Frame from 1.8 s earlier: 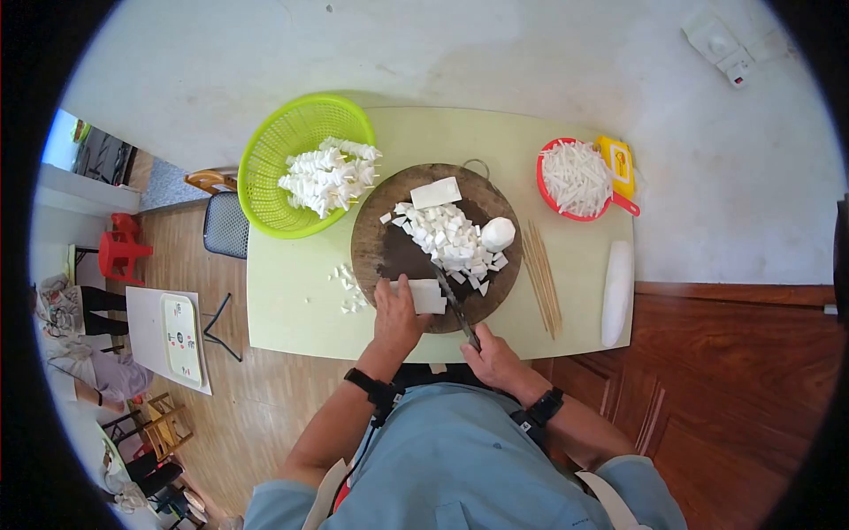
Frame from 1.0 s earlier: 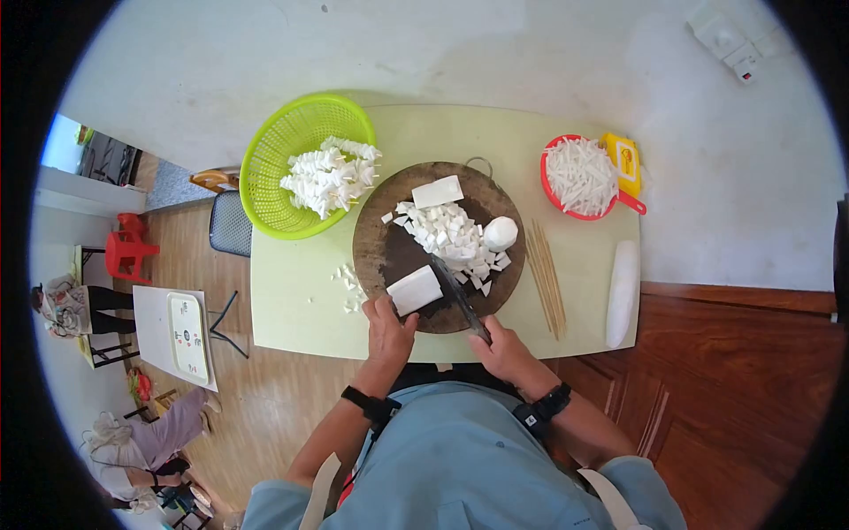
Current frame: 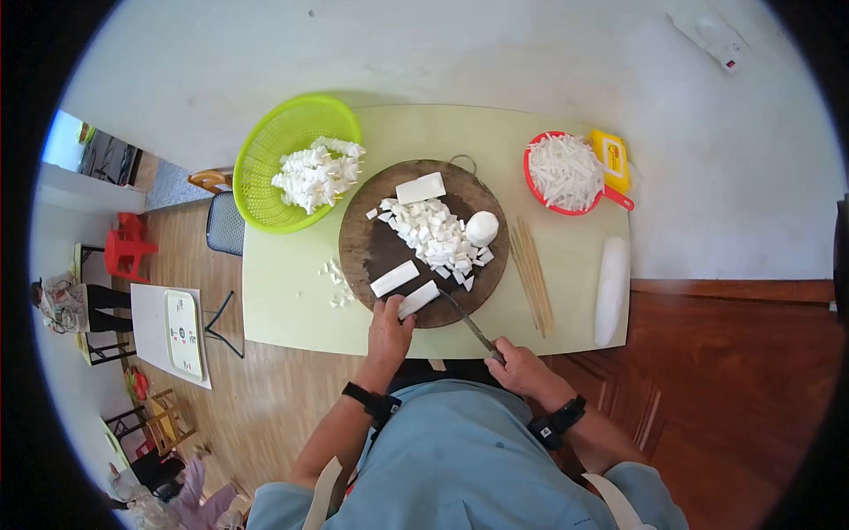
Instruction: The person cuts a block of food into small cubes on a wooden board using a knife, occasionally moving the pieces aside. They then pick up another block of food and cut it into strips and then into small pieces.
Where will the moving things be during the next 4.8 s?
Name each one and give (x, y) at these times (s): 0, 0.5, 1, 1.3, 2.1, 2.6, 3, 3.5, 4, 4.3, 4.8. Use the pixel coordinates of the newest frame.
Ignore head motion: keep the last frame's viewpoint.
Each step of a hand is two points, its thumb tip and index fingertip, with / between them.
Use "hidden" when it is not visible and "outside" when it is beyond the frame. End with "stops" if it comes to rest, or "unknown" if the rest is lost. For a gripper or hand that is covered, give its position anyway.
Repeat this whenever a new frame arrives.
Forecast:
dark-bladed kitchen knife: (468, 322) (529, 317) (538, 327) (515, 310) (411, 292) (411, 292) (410, 289) (415, 292) (408, 290) (419, 278) (407, 299)
white radish slab: (418, 299) (468, 303) (484, 270) stops
left hand: (414, 317)/(398, 299) (461, 321)/(451, 304) (478, 293)/(459, 277) (410, 296)/(397, 272) (395, 287)/(393, 270) (394, 288)/(396, 271) (396, 290)/(394, 276) (392, 291)/(391, 274) stops
right hand: (487, 362)/(498, 353) (532, 357)/(540, 347) (540, 367)/(546, 359) (524, 356)/(531, 343) (430, 334)/(438, 314) (433, 335)/(439, 318) (433, 325)/(441, 316) (433, 325)/(441, 313) (431, 325)/(442, 319) (436, 315)/(444, 307) (431, 338)/(443, 330)

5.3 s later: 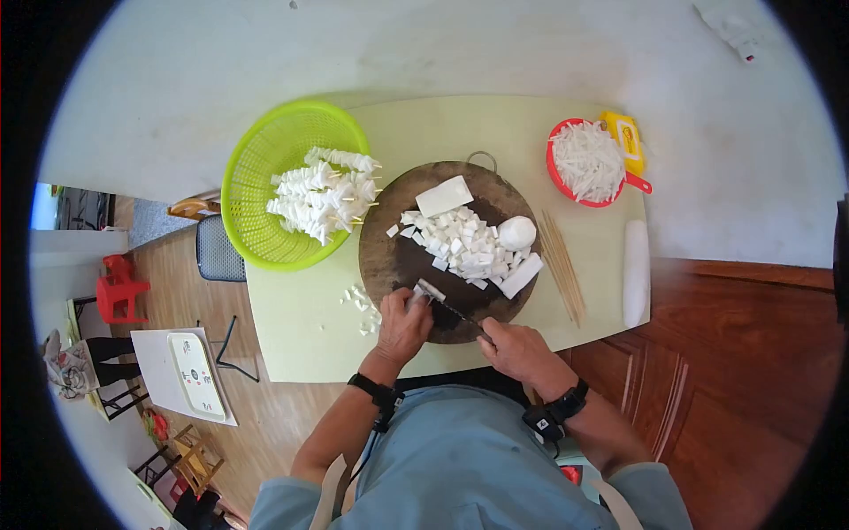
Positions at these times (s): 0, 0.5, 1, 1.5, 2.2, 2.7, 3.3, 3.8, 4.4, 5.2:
dark-bladed kitchen knife: (458, 314) (452, 327) (455, 302) (459, 319) (451, 304) (453, 319) (452, 301) (464, 277) (464, 290) (491, 279)
white radish slab: (417, 298) (412, 305) (418, 300) (416, 295) (418, 295) (415, 298) (418, 293) (424, 281) (418, 286) hidden
left hand: (427, 313)/(425, 298) (424, 318)/(423, 302) (427, 317)/(426, 301) (429, 306)/(427, 290) (430, 309)/(428, 296) (427, 310)/(425, 296) (428, 309)/(427, 297) (431, 296)/(430, 279) (441, 316)/(440, 303) (486, 280)/(469, 265)
right hand: (481, 340)/(491, 333) (483, 363)/(494, 353) (480, 336)/(490, 327) (491, 355)/(498, 345) (477, 334)/(487, 328) (484, 355)/(493, 346) (475, 328)/(486, 320) (485, 318)/(494, 309) (486, 323)/(493, 306) (496, 312)/(507, 299)

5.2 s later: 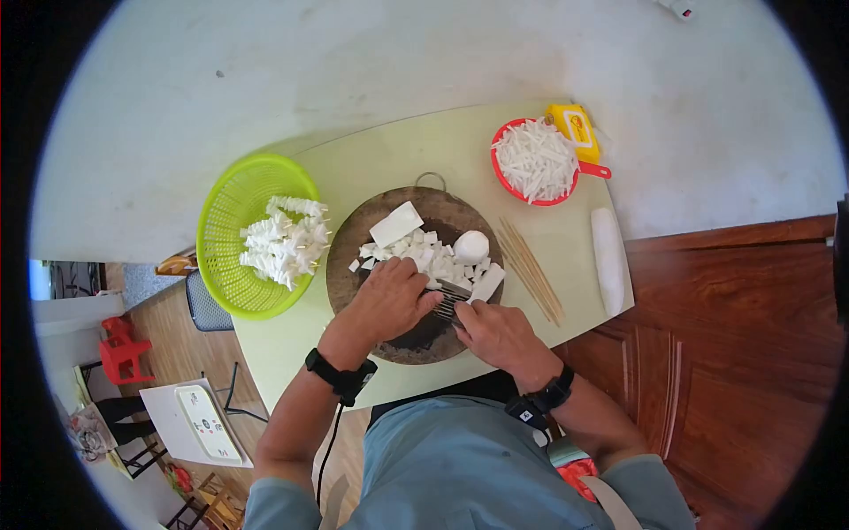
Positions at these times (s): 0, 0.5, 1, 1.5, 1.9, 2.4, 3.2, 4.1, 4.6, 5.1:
dark-bladed kitchen knife: (448, 298) (447, 301) (438, 308) (446, 311) (419, 335) (417, 332) (417, 336) (418, 325) (415, 339) (421, 329)
left hand: (440, 301)/(424, 288) (439, 286)/(428, 283) (394, 268)/(396, 275) (364, 281)/(363, 281) (395, 327)/(387, 311) stops
right hand: (458, 329)/(467, 314) (458, 330)/(467, 317) (468, 341)/(478, 330) (476, 354)/(483, 336) (451, 368)/(453, 348) (450, 366)/(456, 351) (451, 366)/(457, 352) (450, 357)/(458, 347) (451, 369)/(458, 360) (452, 359)/(460, 349)

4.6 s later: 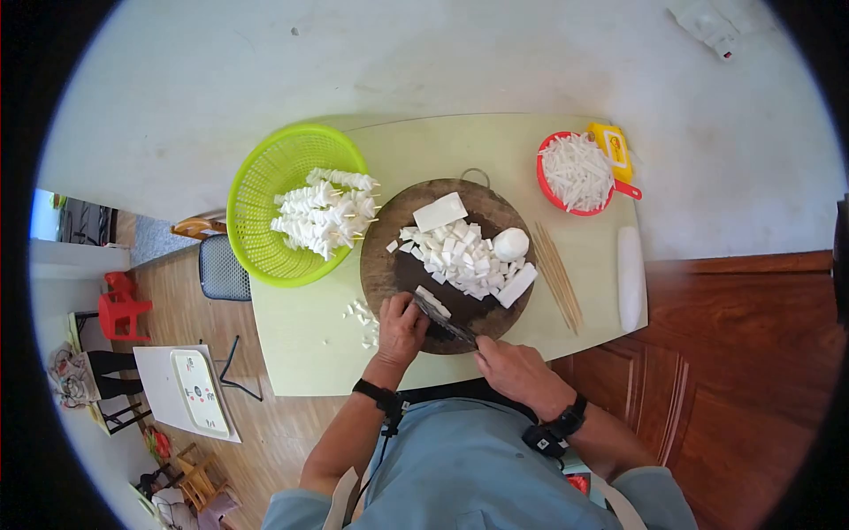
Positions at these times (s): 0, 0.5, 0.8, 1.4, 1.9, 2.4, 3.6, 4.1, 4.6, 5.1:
dark-bladed kitchen knife: (447, 325) (455, 315) (448, 329) (451, 306) (445, 331) (439, 320) (481, 289) (472, 287) (487, 302) (458, 310)
left hand: (422, 315)/(422, 305) (423, 315)/(421, 302) (420, 317)/(420, 305) (423, 317)/(420, 305) (419, 319)/(417, 310) (421, 320)/(418, 311) (475, 283)/(460, 274) (435, 231)/(434, 233) (422, 310)/(411, 298) (422, 317)/(410, 299)
right hand: (479, 359)/(487, 350) (481, 349)/(490, 340) (481, 363)/(487, 350) (471, 338)/(480, 330) (477, 362)/(485, 353) (466, 347)/(475, 339) (492, 312)/(501, 301) (502, 324)/(511, 311) (500, 342)/(506, 325) (477, 346)/(484, 328)

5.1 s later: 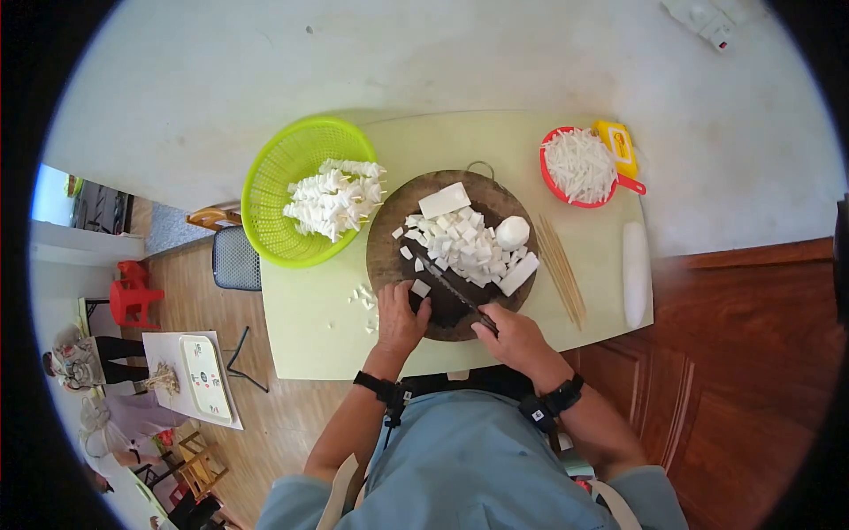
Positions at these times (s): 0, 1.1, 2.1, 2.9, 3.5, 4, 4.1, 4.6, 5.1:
dark-bladed kitchen knife: (458, 293) (436, 308) (441, 316) (455, 294) (461, 287) (473, 291) (475, 294) (490, 295) (524, 334)
left hand: (425, 302)/(413, 284) (422, 306)/(421, 294) (419, 306)/(416, 300) (423, 299)/(420, 292) (395, 288)/(390, 278) (456, 284)/(449, 267) (457, 277)/(450, 261) (475, 291)/(473, 271) (486, 285)/(483, 269)
right hand: (475, 329)/(483, 312) (460, 336)/(471, 330) (469, 348)/(482, 341) (470, 322)/(480, 313) (486, 326)/(496, 314) (495, 320)/(502, 313) (499, 323)/(504, 317) (510, 320)/(512, 315) (553, 370)/(559, 358)

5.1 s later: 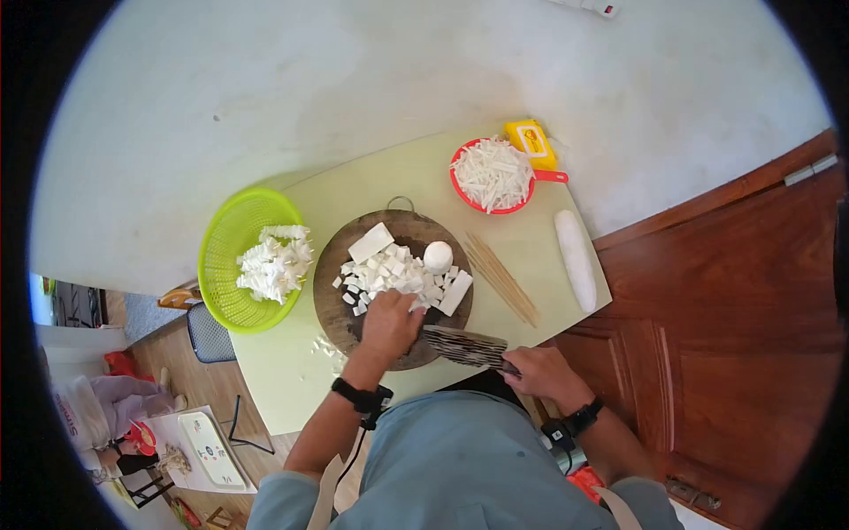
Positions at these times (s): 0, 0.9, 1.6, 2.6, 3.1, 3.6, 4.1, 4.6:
dark-bladed kitchen knife: (468, 348) (525, 314) (379, 305) (408, 339) (388, 346) (392, 343) (393, 342) (399, 348)
white radish slab: (455, 293) (451, 316) (363, 362) (373, 339) stops
left hand: (422, 312)/(415, 298) (453, 329)/(441, 319) (371, 370)/(352, 364) (382, 346)/(367, 343) (383, 347)/(369, 335) stops
right hand: (506, 374)/(509, 362) (540, 355)/(545, 344) (404, 325)/(410, 313) (434, 360)/(432, 344) (432, 370)/(428, 355) (431, 367)/(430, 353) (428, 359)/(434, 351) (435, 370)/(434, 356)

